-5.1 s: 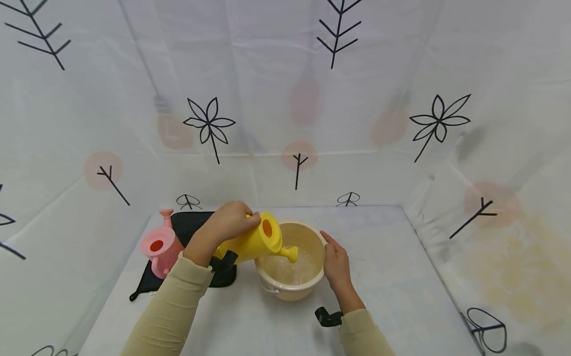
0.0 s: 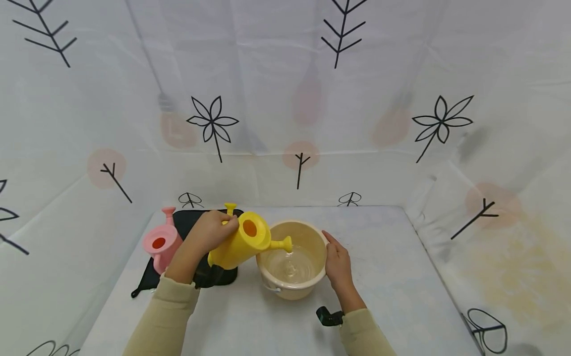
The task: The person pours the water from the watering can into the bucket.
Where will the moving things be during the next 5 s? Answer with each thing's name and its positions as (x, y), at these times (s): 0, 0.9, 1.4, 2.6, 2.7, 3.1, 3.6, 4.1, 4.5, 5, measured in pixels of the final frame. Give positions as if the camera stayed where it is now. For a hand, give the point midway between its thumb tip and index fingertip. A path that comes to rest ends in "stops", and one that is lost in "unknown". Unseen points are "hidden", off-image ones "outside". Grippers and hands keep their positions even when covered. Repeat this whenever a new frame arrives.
yellow watering can: (240, 243) (233, 246) (231, 249) (213, 244) (211, 241) (195, 233) (180, 227) (177, 222) (180, 216) (184, 211)
left hand: (242, 230) (229, 238) (220, 244) (197, 241) (193, 238) (177, 233) (160, 234) (161, 232) (168, 224) (180, 218)

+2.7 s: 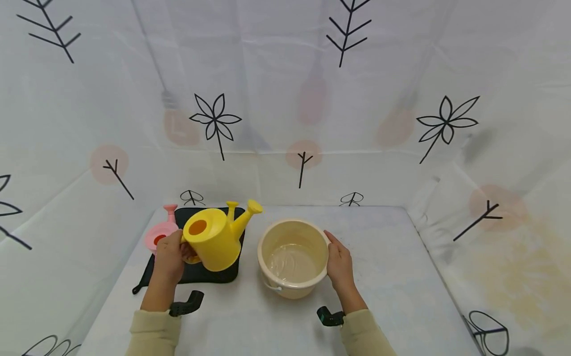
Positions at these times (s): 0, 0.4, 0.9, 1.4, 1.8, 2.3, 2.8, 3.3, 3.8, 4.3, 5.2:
yellow watering can: (212, 239) (197, 231) (182, 225) (179, 220) (182, 214) (186, 209) (192, 209) (194, 213) (196, 218) (198, 222) (197, 226)
left hand: (195, 236) (179, 230) (162, 232) (163, 230) (170, 221) (182, 216) (192, 215) (196, 218) (201, 224) (204, 231) (202, 238)

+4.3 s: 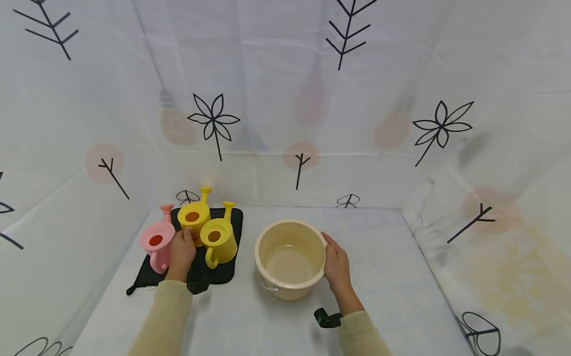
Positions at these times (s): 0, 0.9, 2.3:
left hand: (200, 231) (198, 238) (177, 250)

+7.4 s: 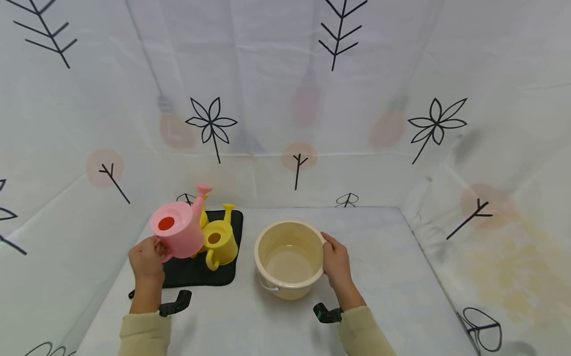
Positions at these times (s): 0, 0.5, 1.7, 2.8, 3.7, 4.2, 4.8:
pink watering can: (178, 230) (189, 229) (215, 240) (232, 249) (234, 248) stops
left hand: (168, 245) (176, 242) (205, 242) (221, 247) (231, 239) (232, 237) (235, 235)

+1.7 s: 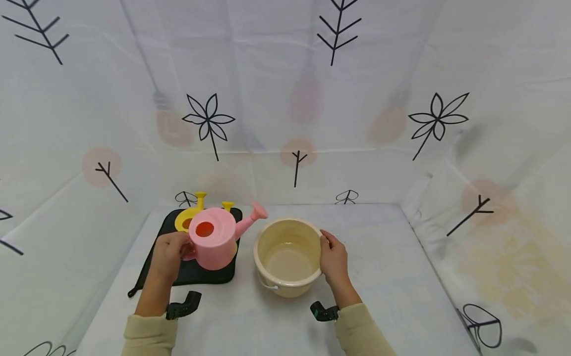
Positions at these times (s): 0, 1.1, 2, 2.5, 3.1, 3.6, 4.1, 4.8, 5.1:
pink watering can: (213, 239) (230, 248) (232, 247) (233, 246) (234, 243) stops
left hand: (203, 241) (219, 247) (229, 238) (231, 236) (234, 234) (235, 231) (237, 231) stops

